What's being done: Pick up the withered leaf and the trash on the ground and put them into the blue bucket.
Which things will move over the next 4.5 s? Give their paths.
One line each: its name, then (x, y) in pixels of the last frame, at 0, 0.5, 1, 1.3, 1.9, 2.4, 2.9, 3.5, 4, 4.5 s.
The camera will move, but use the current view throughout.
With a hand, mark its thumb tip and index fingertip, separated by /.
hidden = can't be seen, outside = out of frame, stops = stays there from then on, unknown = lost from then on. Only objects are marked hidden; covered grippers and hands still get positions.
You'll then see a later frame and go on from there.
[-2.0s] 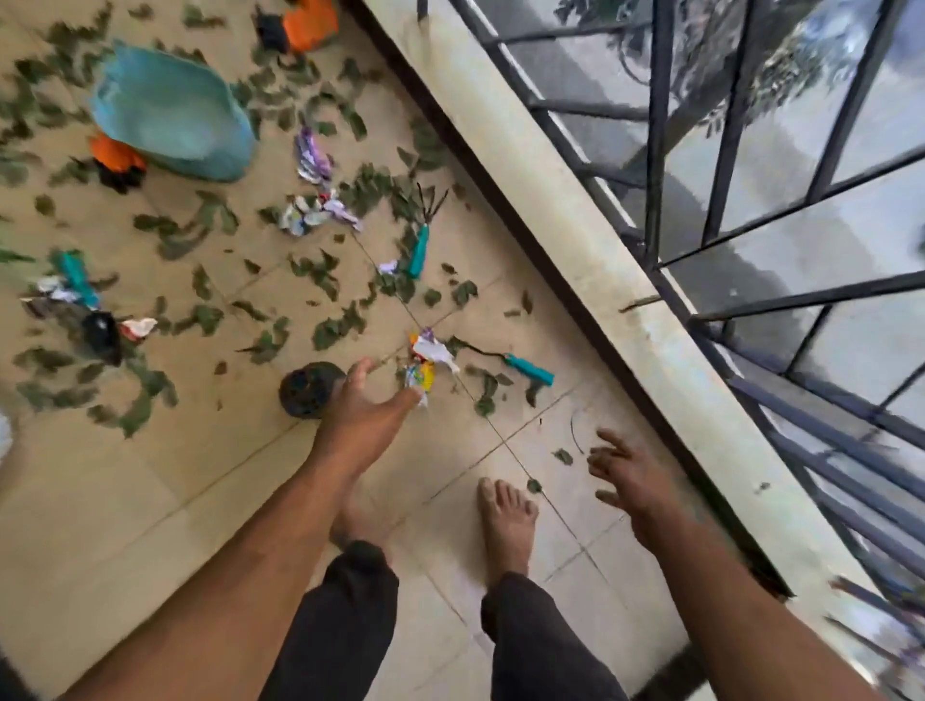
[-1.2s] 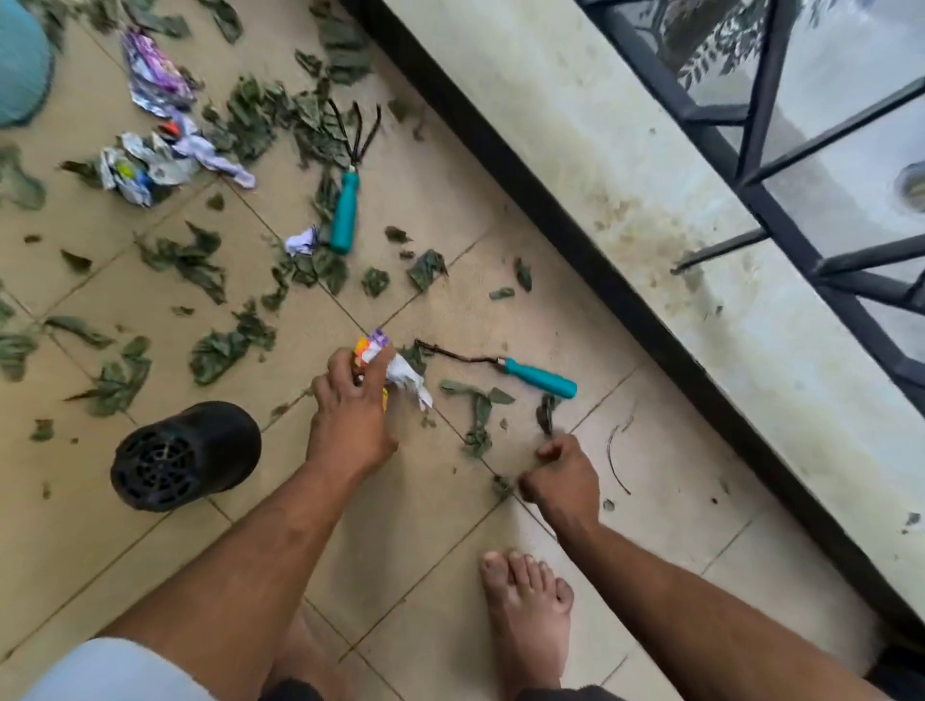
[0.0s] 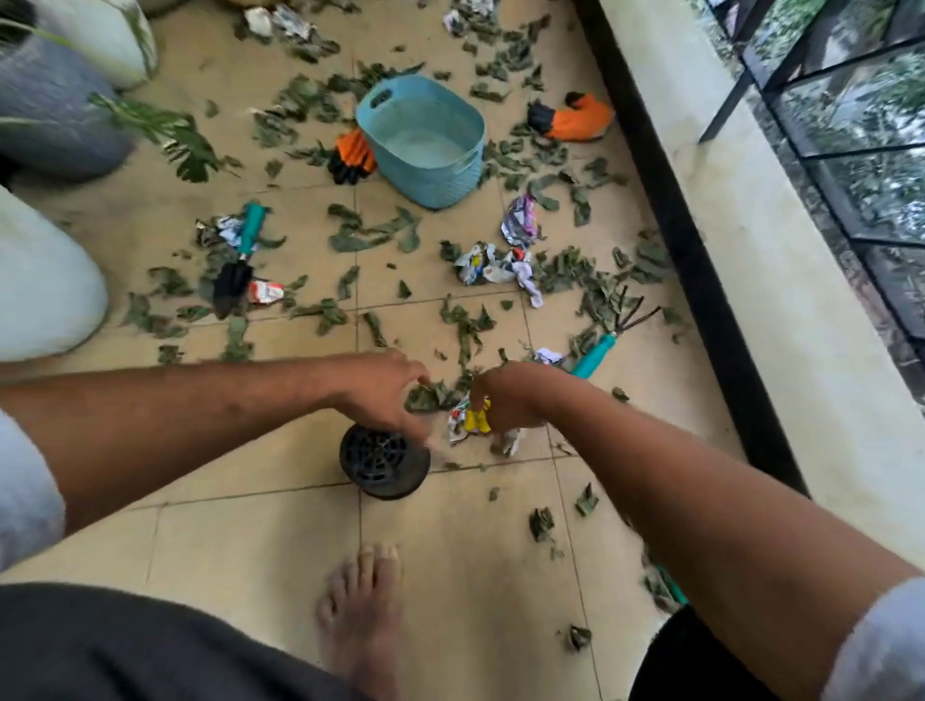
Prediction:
small black plastic pot: (384, 458) (377, 427) (327, 413) (243, 434) (195, 491) (201, 465) stops
crumpled yellow and white wrapper: (467, 421) (467, 421) (467, 421) (467, 421) (467, 421) (467, 421) (471, 416) (403, 440) (406, 465) (410, 454)
crumpled white and orange wrapper: (506, 439) (506, 439) (506, 439) (506, 439) (506, 439) (494, 454) (539, 398) (422, 394) (608, 686) (508, 461)
left hand: (441, 448)/(430, 377) (385, 438)/(370, 383) (387, 563)/(362, 533) (244, 485)/(269, 470) (352, 525)/(334, 492) (431, 417)/(439, 379) (467, 425)/(488, 401) (427, 351)/(446, 386) (460, 431)/(453, 434) (462, 416)/(454, 420)
right hand: (498, 420)/(487, 413) (459, 410)/(443, 400) (345, 414)/(335, 418) (301, 471)/(250, 453) (451, 399)/(419, 376) (509, 433)/(482, 386) (563, 390)/(537, 384) (430, 410)/(440, 387) (601, 654)/(599, 634) (531, 458)/(536, 448)

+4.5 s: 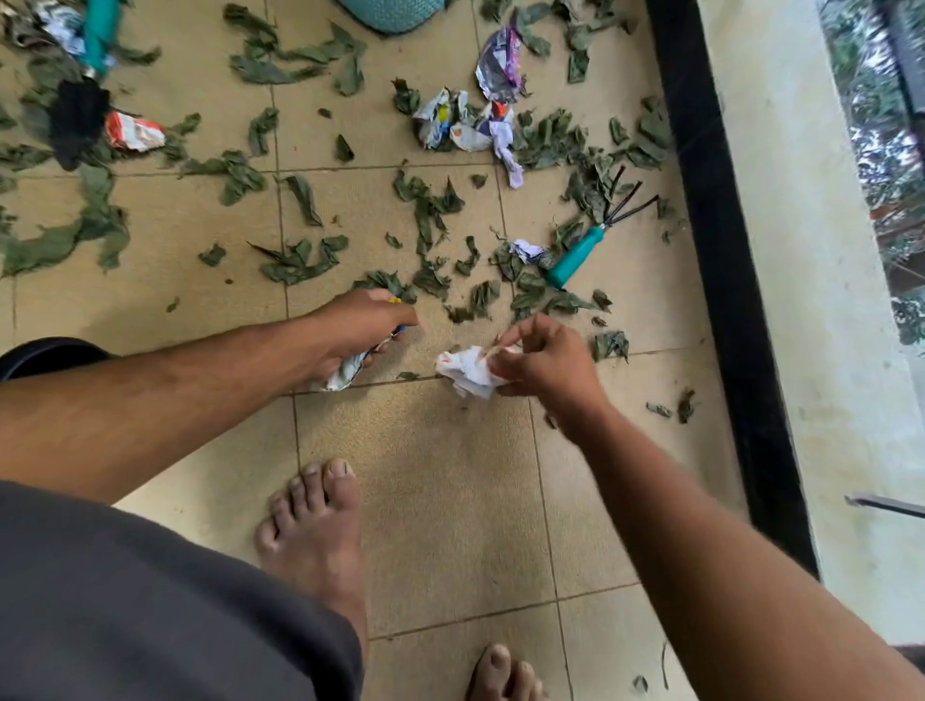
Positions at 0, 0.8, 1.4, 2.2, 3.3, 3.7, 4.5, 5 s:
teal-handled weeder: (629, 493) (629, 493) (629, 493) (629, 469) (218, 466) (207, 467) stops
crumpled yellow and white wrapper: (357, 361) (328, 344) (307, 330) (350, 328) (71, 337) (149, 350) (425, 329) (410, 339)
crumpled white and orange wrapper: (474, 369) (431, 286) (382, 290) (413, 306) (413, 306) (378, 278) (674, 543) (513, 378)
left hand: (421, 315)/(411, 320) (389, 277)/(380, 289) (349, 255)/(344, 298) (434, 264)/(383, 247) (176, 250)/(180, 264) (239, 260)/(238, 274) (450, 312)/(475, 296) (436, 327)/(463, 309)
right hand: (504, 366)/(511, 355) (463, 271)/(459, 247) (400, 261)/(404, 243) (584, 456)/(615, 432) (218, 422)/(209, 406) (313, 309)/(316, 283) (706, 511)/(686, 529) (536, 365)/(547, 361)

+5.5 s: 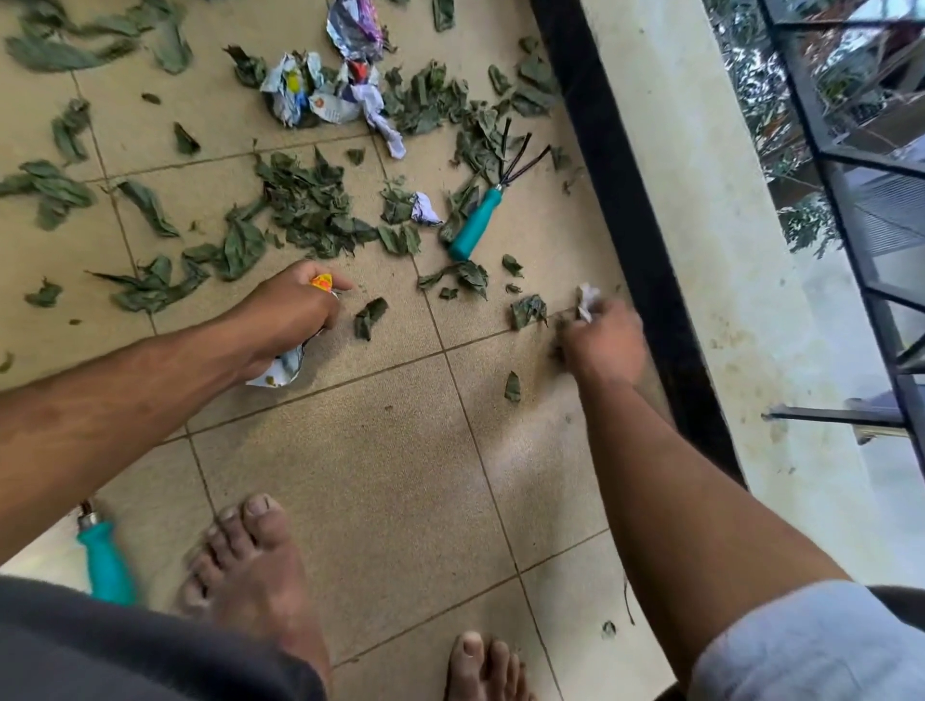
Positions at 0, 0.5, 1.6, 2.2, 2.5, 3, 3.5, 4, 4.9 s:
crumpled yellow and white wrapper: (292, 347) (304, 346) (409, 326) (312, 322) (246, 343) (201, 331) (154, 368) (123, 428) outside
crumpled white and orange wrapper: (584, 309) (569, 385) (599, 674) (399, 326) (461, 326) (452, 271) (376, 237) (309, 391) (377, 78)
left hand: (331, 319)/(352, 291) (341, 316)/(361, 284) (426, 328)/(465, 307) (337, 308)/(372, 276) (271, 319)/(300, 281) (231, 294)/(249, 244) (168, 315)/(165, 271) (133, 369)/(132, 320) outside
right hand: (568, 324)/(584, 307) (577, 371)/(581, 367) (623, 651)/(630, 664) (408, 304)/(419, 303) (472, 292)/(486, 292) (435, 210)/(446, 209) (346, 231)/(358, 222) (276, 378)/(267, 380) outside

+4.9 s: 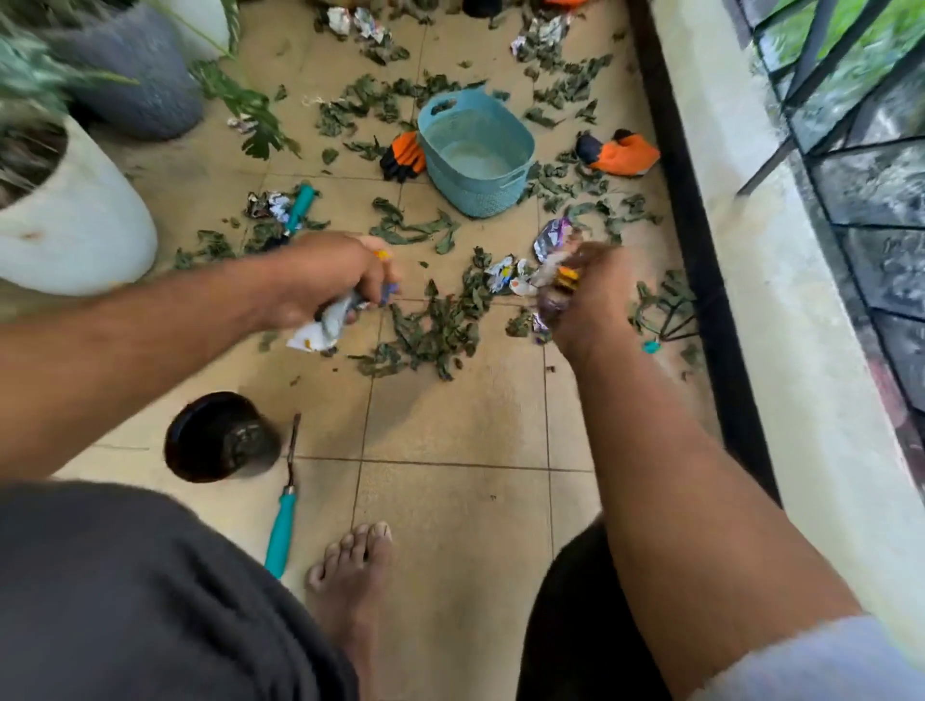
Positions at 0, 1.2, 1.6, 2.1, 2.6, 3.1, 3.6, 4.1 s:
crumpled yellow and white wrapper: (330, 318) (419, 324) (423, 337) (362, 363) (356, 416) (373, 342) (396, 347) (368, 319)
crumpled white and orange wrapper: (558, 280) (530, 300) (504, 320) (473, 344) (444, 367) (441, 342) (438, 350) (463, 280)
bunch of withered green leaves: (412, 344) (412, 344) (443, 332) (389, 350) (376, 407) (392, 346) (411, 353) (389, 334)
bunch of withered green leaves: (455, 318) (455, 318) (466, 321) (450, 341) (449, 414) (444, 378) (443, 385) (464, 317)
left hand: (370, 297)/(396, 288) (435, 343)/(441, 311) (437, 339)/(439, 335) (385, 341)/(392, 330) (432, 462)/(402, 433) (392, 337)/(397, 324) (407, 351)/(404, 341) (390, 310)/(402, 313)
right hand: (570, 257)/(561, 257) (506, 283)/(491, 291) (498, 291)/(468, 294) (474, 347)/(458, 313) (448, 368)/(437, 363) (443, 348)/(436, 343) (455, 343)/(430, 335) (456, 297)/(450, 292)

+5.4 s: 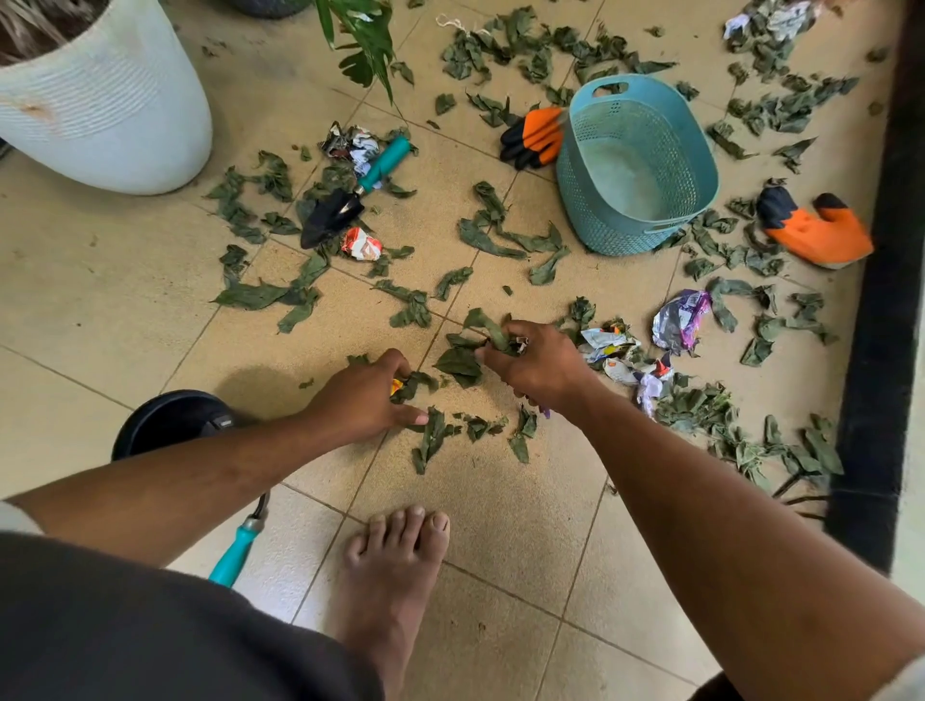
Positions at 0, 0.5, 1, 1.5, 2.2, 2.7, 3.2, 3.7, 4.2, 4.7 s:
crumpled yellow and white wrapper: (395, 386) (390, 367) (420, 394) (421, 440) (389, 421) (392, 427) (395, 433) (460, 428) (467, 413) (419, 359)
crumpled white and orange wrapper: (526, 376) hidden hidden hidden (571, 404) (556, 413) (563, 423) (570, 432) (577, 441) (542, 426)
bunch of withered green leaves: (412, 386) (409, 380) (431, 411) (425, 398) (416, 378) (430, 384) (442, 390) (477, 426) (479, 412) (432, 369)
bunch of withered green leaves: (494, 335) (524, 387) (461, 360) (487, 363) (552, 386) (538, 395) (540, 416) (537, 431) (549, 428) (533, 426)
left hand: (426, 418)/(405, 372) (410, 369)/(389, 380) (437, 400)/(448, 400) (430, 448)/(422, 428) (431, 364)/(450, 377) unknown
right hand: (475, 348)/(494, 346) (525, 351)/(534, 376) (459, 373)/(463, 322) (480, 329)/(488, 360) (529, 369)/(519, 368) (510, 385)/(504, 383) (525, 391)/(540, 378) (531, 438)/(539, 428) (558, 430)/(559, 414) (523, 429)/(528, 421)

